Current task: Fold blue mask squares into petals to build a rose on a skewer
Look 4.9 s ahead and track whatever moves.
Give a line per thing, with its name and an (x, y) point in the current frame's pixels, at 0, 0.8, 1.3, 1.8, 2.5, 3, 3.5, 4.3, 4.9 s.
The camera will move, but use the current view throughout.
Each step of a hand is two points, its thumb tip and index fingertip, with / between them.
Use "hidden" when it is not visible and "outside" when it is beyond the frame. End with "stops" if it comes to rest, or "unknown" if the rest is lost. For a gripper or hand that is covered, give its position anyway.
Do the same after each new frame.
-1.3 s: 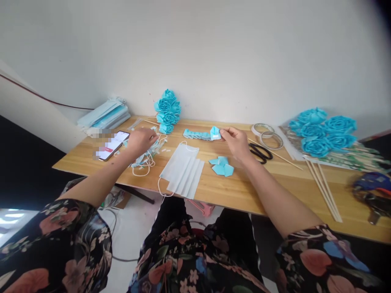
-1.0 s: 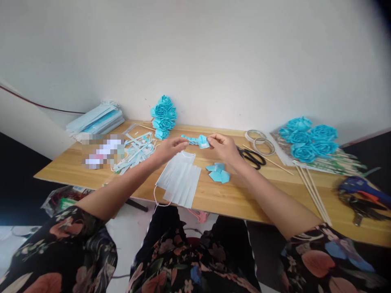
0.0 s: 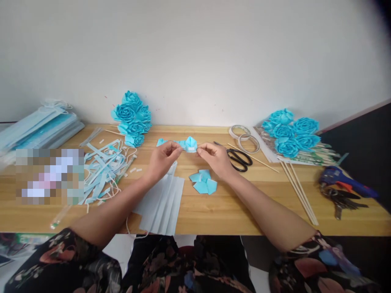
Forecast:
folded blue mask petal piece: (191, 145) (191, 155) (189, 152) (188, 151) (191, 157) (190, 152) (188, 151) (189, 149) (189, 158)
left hand: (181, 148)/(178, 152) (191, 161)/(184, 164) (189, 158)/(184, 161) (188, 157)/(180, 160) (191, 162)/(182, 166) (187, 151)/(184, 162) (187, 153)/(182, 163) (188, 153)/(185, 164) (187, 153)/(184, 156)
right hand: (198, 150)/(198, 155) (193, 158)/(195, 159) (195, 154)/(192, 155) (210, 139)/(208, 142) (197, 154)/(192, 149) (196, 155)/(195, 153) (197, 155)/(193, 155) (196, 154)/(194, 145) (194, 161)/(189, 150)

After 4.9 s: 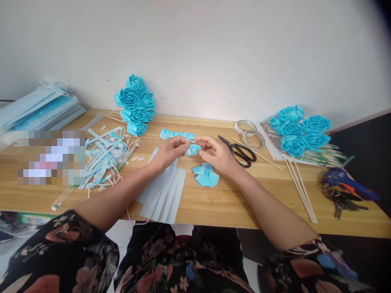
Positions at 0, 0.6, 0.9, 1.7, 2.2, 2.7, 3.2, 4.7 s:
folded blue mask petal piece: (193, 150) (192, 140) (196, 145) (196, 144) (196, 146) (195, 144) (194, 141) (197, 146)
right hand: (198, 153)/(194, 142) (203, 143)/(199, 134) (199, 149)/(196, 137) (196, 151)/(199, 154) (198, 153)/(198, 157) (200, 151)/(197, 155) (207, 143)/(203, 150) (209, 138)/(199, 139)

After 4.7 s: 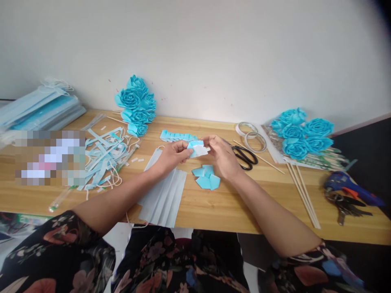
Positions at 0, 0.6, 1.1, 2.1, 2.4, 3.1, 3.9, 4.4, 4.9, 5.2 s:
right hand: (210, 140)/(200, 141) (200, 149)/(201, 151) (199, 151)/(201, 143) (202, 149)/(200, 150) (200, 151)/(197, 152) (205, 148)/(201, 147) (198, 154)/(196, 153) (197, 155)/(194, 156) (203, 145)/(199, 143) (202, 147)/(197, 143)

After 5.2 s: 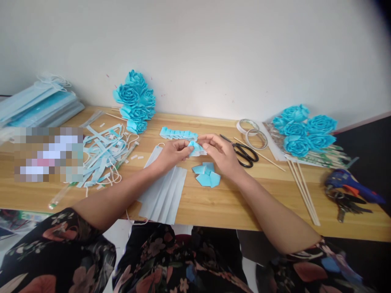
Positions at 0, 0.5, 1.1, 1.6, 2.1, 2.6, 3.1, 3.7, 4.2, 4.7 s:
right hand: (202, 144)/(198, 140) (199, 150)/(196, 140) (205, 145)/(198, 138) (201, 146)/(204, 142) (204, 144)/(204, 144) (199, 148)/(196, 151) (200, 149)/(194, 149) (204, 141)/(200, 140) (198, 147)/(198, 156) (195, 152)/(198, 159)

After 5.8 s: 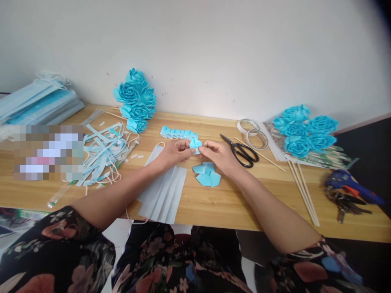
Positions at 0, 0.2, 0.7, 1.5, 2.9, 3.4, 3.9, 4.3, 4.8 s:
left hand: (198, 151)/(189, 155) (200, 152)/(190, 156) (197, 148)/(190, 151) (197, 149)/(191, 154) (195, 141)/(188, 151) (197, 147)/(189, 148) stops

